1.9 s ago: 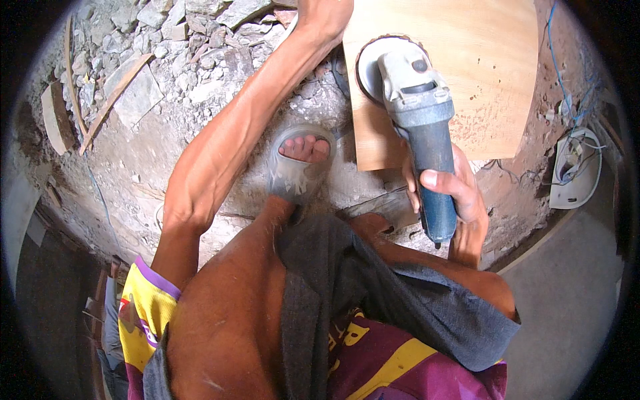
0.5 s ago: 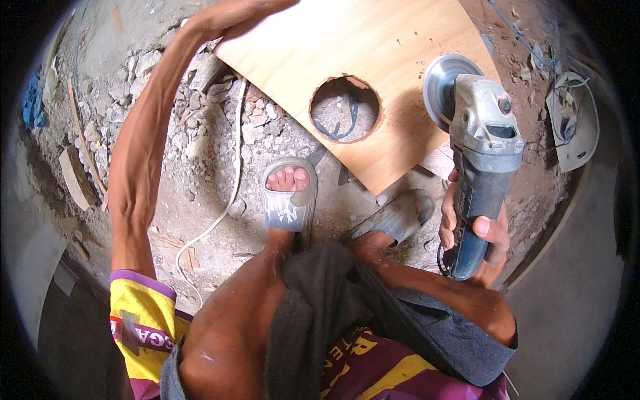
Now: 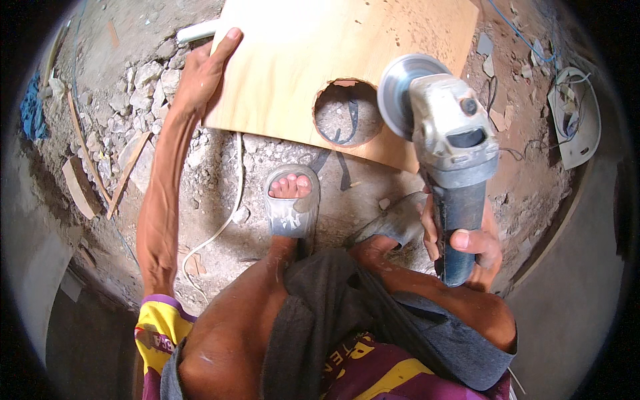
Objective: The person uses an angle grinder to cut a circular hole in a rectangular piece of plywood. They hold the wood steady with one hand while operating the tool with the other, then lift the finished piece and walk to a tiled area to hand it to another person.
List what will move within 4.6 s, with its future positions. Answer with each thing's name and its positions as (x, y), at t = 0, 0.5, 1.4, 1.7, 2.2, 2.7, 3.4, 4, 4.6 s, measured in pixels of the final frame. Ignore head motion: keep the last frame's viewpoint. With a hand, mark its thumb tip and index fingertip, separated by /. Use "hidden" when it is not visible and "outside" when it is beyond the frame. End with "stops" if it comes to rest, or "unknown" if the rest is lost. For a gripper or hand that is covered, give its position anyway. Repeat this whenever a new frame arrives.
plywood board with a round hole: (335, 45) (319, 48) (303, 48) (312, 63) (311, 65) (309, 67) (308, 65) stops
blue and silver angle grinder: (455, 168) (404, 175) (457, 168) (438, 169) (423, 156) (424, 145) stops
left hand: (239, 33)/(241, 50) (223, 53)/(232, 69) (234, 92)/(248, 103) (244, 108)/(261, 113) (244, 107)/(260, 115) (245, 110)/(257, 116) (246, 108)/(259, 116) stops
right hand: (459, 234)/(429, 183) (418, 231)/(390, 194) (456, 230)/(426, 184) (447, 224)/(418, 185) (435, 204)/(403, 179) (436, 188)/(404, 169) (435, 189)/(405, 170) stops

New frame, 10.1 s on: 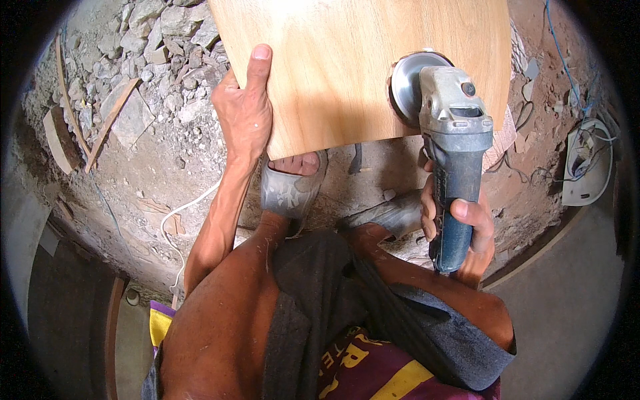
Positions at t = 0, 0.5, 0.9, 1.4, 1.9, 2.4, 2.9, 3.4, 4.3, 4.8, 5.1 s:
plywood board with a round hole: (350, 22) (350, 21) (353, 20) (350, 24) (351, 41) (351, 46) (351, 47) (348, 48) (350, 39) (352, 17) (354, 18)
blue and silver angle grinder: (456, 151) (454, 150) (455, 149) (449, 145) (444, 141) (448, 142) (448, 140) (443, 141) (439, 142) (448, 144) (452, 159)
right hand: (459, 207)/(426, 166) (456, 203)/(426, 165) (459, 202)/(427, 163) (455, 198)/(424, 163) (451, 192)/(419, 157) (456, 193)/(419, 158) (456, 191)/(419, 157) (450, 190)/(416, 158) (445, 193)/(417, 160) (451, 198)/(423, 161) (454, 218)/(426, 174)

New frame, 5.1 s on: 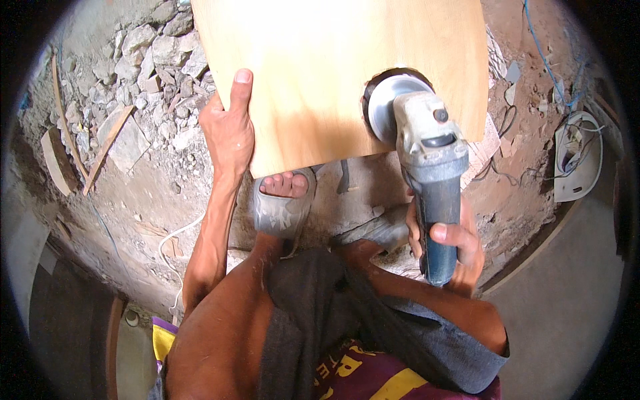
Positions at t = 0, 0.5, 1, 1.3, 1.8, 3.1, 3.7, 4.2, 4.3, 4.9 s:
plywood board with a round hole: (335, 42) (347, 62) (353, 58) (362, 62) (335, 48) (331, 78) (330, 77) stops
blue and silver angle grinder: (434, 175) (541, 219) (522, 232) (517, 231) (504, 235) (462, 209) (460, 187) (459, 176) (459, 176) (457, 170)
left hand: (245, 71)/(254, 86) (259, 95)/(268, 104) (264, 107)/(253, 103) (269, 116)/(221, 96) outside (202, 16)/(202, 46) (207, 9)/(201, 46) stops
right hand: (437, 232)/(411, 190) (528, 264)/(513, 211) (509, 271)/(496, 217) (500, 274)/(487, 216) (486, 283)/(473, 222) (465, 266)/(433, 212) (468, 236)/(431, 198) (473, 225)/(429, 188) (473, 224)/(430, 188) (475, 216)/(429, 183)

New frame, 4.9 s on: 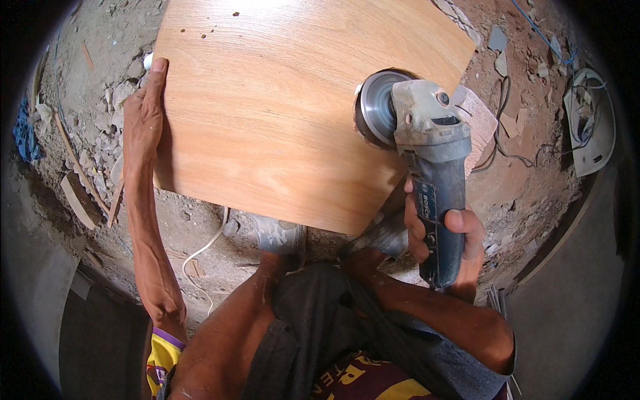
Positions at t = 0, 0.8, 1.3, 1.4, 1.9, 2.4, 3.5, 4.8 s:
plywood board with a round hole: (293, 92) (294, 89) (291, 89) (292, 90) (287, 87) (283, 87) (278, 86) (266, 73)
blue and silver angle grinder: (434, 165) (435, 160) (433, 159) (433, 159) (428, 160) (424, 158) (421, 153) (416, 153)
left hand: (162, 65)/(172, 92) (162, 63)/(168, 86) (158, 59)/(164, 85) (158, 60)/(164, 87) (152, 54)/(155, 80) (148, 54)/(151, 80) (147, 50)/(142, 82) (143, 41)/(142, 67)
right hand: (457, 216)/(409, 184) (458, 212)/(409, 181) (456, 211)/(409, 179) (456, 211)/(408, 180) (450, 212)/(405, 179) (443, 214)/(405, 181) (447, 210)/(404, 178) (434, 213)/(396, 180)

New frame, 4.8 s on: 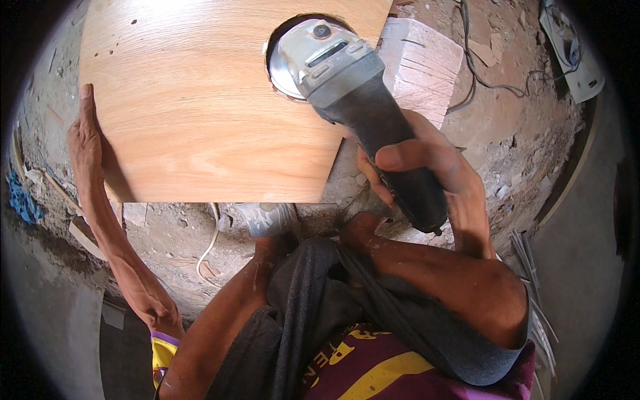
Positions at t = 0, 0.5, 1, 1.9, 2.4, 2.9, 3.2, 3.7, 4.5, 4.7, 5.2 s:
plywood board with a round hole: (210, 72) (207, 69) (224, 69) (249, 79) (249, 95) (249, 95) (248, 74) (253, 77) (51, 225) (48, 251) (87, 278)
blue and silver angle grinder: (355, 100) (353, 99) (380, 132) (506, 146) (480, 134) (537, 176) (558, 177) (546, 168) (461, 56) (412, 26) (372, 25)
left hand: (90, 90)/(102, 108) (85, 91)/(94, 104) (100, 81)/(118, 100) (157, 131)/(154, 134) (448, 215)/(440, 126) (316, 118)/(265, 59) (145, 112)/(146, 112) (140, 109)/(169, 100) (78, 369)/(77, 330) (87, 377)/(83, 343) (94, 386)/(93, 363)
right hand: (384, 161)/(350, 136) (382, 162)/(351, 135) (416, 202)/(377, 154) (508, 218)/(460, 140) (459, 198)/(432, 134) (521, 223)/(493, 135) (555, 227)/(527, 138) (533, 211)/(512, 129) (438, 115)/(486, 82) (408, 87)/(453, 41) (395, 77)/(420, 34)

